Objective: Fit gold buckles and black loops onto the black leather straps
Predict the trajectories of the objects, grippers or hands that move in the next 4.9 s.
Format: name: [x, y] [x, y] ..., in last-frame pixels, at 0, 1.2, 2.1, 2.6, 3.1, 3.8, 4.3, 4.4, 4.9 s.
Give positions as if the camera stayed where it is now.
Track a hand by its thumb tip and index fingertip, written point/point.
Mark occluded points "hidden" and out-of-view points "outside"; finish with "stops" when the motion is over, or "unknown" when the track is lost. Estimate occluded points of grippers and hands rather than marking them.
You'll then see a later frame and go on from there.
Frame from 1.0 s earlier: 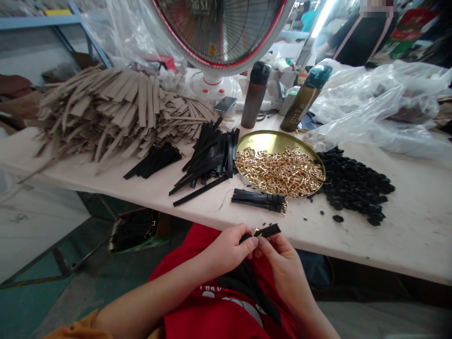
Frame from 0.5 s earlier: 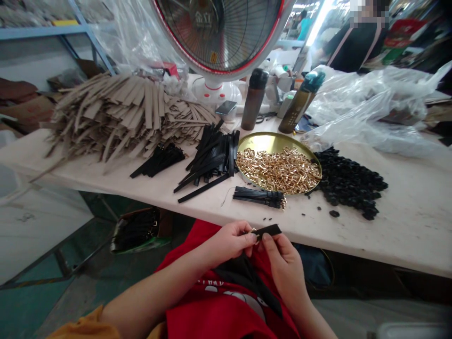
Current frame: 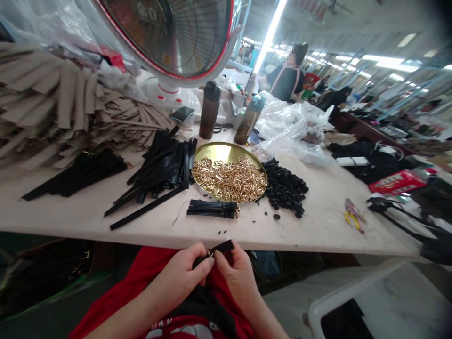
black leather strap: [213, 251] [219, 242] [210, 238] [217, 242] [218, 258] [206, 280] [206, 277] [209, 276] [211, 279]
gold buckle: [210, 253] hidden hidden hidden [216, 254] [223, 270] [223, 273] [226, 274] [228, 278]
small black loop: [277, 217] [241, 236] [220, 234] [224, 237] [223, 257] hidden hidden hidden hidden
left hand: [213, 260]/[205, 271] [226, 244]/[225, 253] [213, 239]/[215, 244] [221, 243]/[222, 250] [215, 261]/[214, 251] [208, 295]/[214, 268] [207, 286]/[211, 276] [208, 288]/[214, 271] [209, 284]/[212, 280]
right hand: [216, 252]/[216, 255] [247, 231]/[241, 226] [226, 234]/[225, 233] [229, 239]/[228, 234] [236, 246]/[225, 251] [215, 268]/[221, 267] [212, 272]/[210, 267] [213, 273]/[210, 271] [216, 276]/[215, 280]

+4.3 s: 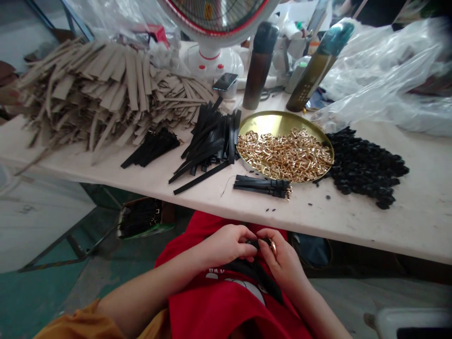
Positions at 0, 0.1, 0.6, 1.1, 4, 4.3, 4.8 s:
black leather strap: [254, 245] [257, 245] [259, 248] [258, 262] hidden hidden hidden
gold buckle: [273, 246] [276, 247] [278, 251] [276, 263] hidden hidden hidden
left hand: [257, 252]/[259, 245] [258, 254]/[263, 242] [259, 251]/[260, 248] [259, 265]/[256, 267] [200, 153]/[201, 154] [222, 132]/[220, 136] [245, 190]/[244, 186]
right hand: [261, 242]/[258, 237] [262, 243]/[258, 241] [264, 246]/[263, 250] [264, 257]/[262, 260] [293, 194]/[287, 193] [296, 193]/[290, 193] [291, 232]/[285, 226]

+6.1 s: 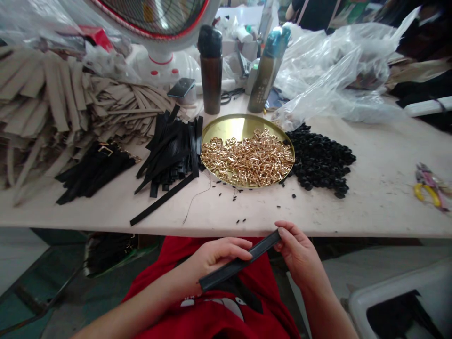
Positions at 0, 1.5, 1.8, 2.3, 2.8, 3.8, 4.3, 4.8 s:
black leather strap: [240, 261] [228, 249] [225, 263] [221, 272] [234, 231] [229, 232] stops
small black loop: hidden hidden hidden hidden [256, 216] [243, 226] [237, 223] hidden
left hand: [241, 268]/[252, 259] [246, 230]/[253, 231] [243, 242]/[251, 238] [240, 250]/[245, 248] [236, 235]/[237, 248] [228, 234]/[232, 214] [229, 227]/[229, 239] [229, 230]/[230, 236]
right hand: [280, 229]/[277, 224] [307, 193]/[309, 190] [300, 186]/[302, 185] [295, 189]/[297, 191] [258, 219]/[257, 211] [244, 225]/[245, 223] [240, 224]/[243, 222] [238, 229]/[235, 225]

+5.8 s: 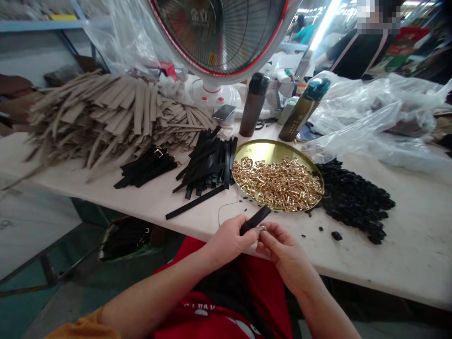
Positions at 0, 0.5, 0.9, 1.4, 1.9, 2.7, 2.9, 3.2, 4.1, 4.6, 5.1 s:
black leather strap: [249, 225] [248, 248] [258, 255] [258, 256] [261, 263] [261, 255] [268, 252] [269, 249] [261, 265] stops
gold buckle: [262, 229] [271, 246] [261, 253] [259, 258] [260, 262] hidden hidden hidden hidden [258, 264] [270, 275]
small black loop: [336, 235] [336, 235] [336, 235] [336, 235] [336, 235] [336, 235] [336, 235] [330, 226] [275, 268] [266, 266] hidden
left hand: [258, 231]/[255, 233] [251, 252]/[252, 261] [257, 264]/[260, 268] [259, 259]/[257, 266] [268, 270]/[255, 274] [269, 259]/[264, 266] [275, 254]/[270, 260] [279, 252]/[275, 257] [268, 273]/[269, 280] [257, 268]/[257, 261] [264, 271]/[260, 267]
right hand: [264, 231]/[262, 228] [274, 251]/[271, 237] [262, 260]/[260, 250] [267, 255]/[264, 259] [266, 268]/[265, 272] [345, 232]/[337, 227] [350, 233]/[344, 228] [331, 231]/[331, 234] [281, 268]/[280, 262] [277, 264]/[268, 260] [269, 272]/[263, 274]

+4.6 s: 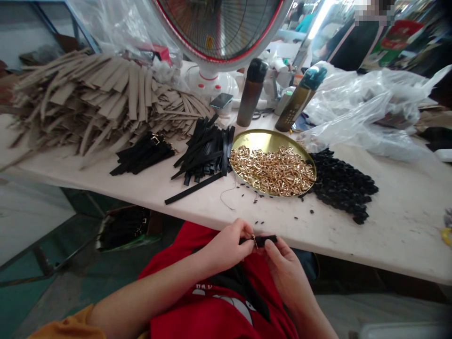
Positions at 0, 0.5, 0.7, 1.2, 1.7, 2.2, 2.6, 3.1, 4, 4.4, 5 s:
black leather strap: [256, 241] [253, 246] [252, 247] [251, 258] [253, 269] [253, 257] [262, 258] [266, 237] [267, 206] stops
black leather strap: [194, 188] [194, 188] [194, 188] [194, 188] [194, 188] [194, 188] [194, 188] [194, 188] [244, 301] [264, 252] [276, 214]
gold buckle: [254, 240] [263, 251] [268, 255] [278, 265] [277, 275] [279, 262] [284, 263] [287, 242] [292, 214] stops
left hand: [253, 244]/[253, 238] [259, 247]/[256, 244] [258, 253]/[254, 250] [255, 270]/[256, 261] [253, 271]/[254, 268] [255, 262]/[255, 260] [265, 257]/[262, 256] [265, 234]/[260, 236] [263, 281]/[269, 278] [259, 261]/[265, 258] [270, 203]/[270, 198]
right hand: [271, 239]/[263, 237] [264, 247]/[258, 250] [272, 244]/[265, 245] [260, 259]/[261, 260] [259, 266]/[260, 269] [263, 252]/[262, 257] [271, 249]/[264, 247] [282, 231]/[278, 225] [285, 239]/[279, 230] [300, 216]/[296, 212] [305, 230]/[297, 230]

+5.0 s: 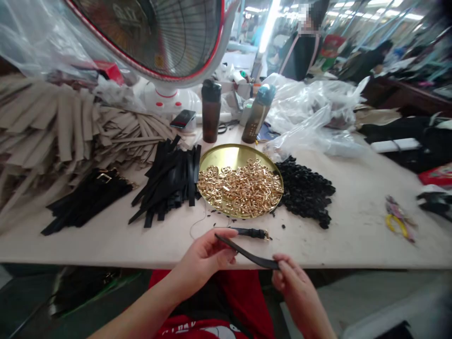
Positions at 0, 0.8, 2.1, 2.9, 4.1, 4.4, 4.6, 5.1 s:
black leather strap: [247, 254] [232, 233] [231, 266] [236, 269] [235, 267] [232, 259] [220, 234] [217, 231]
small black loop: hidden hidden [251, 253] [245, 267] [241, 263] hidden hidden hidden
left hand: [235, 253]/[237, 241] [243, 228]/[243, 227] [228, 274]/[239, 272] [231, 275]/[230, 287] [236, 275]/[240, 271] [230, 265]/[236, 255] [219, 240]/[221, 249] [216, 234]/[214, 244]
right hand: [279, 261]/[273, 259] [303, 206]/[304, 208] [255, 250]/[243, 246] [247, 268]/[239, 262] [246, 260]/[247, 268] [238, 258]/[236, 261] [256, 215]/[255, 212] [249, 193]/[251, 195]

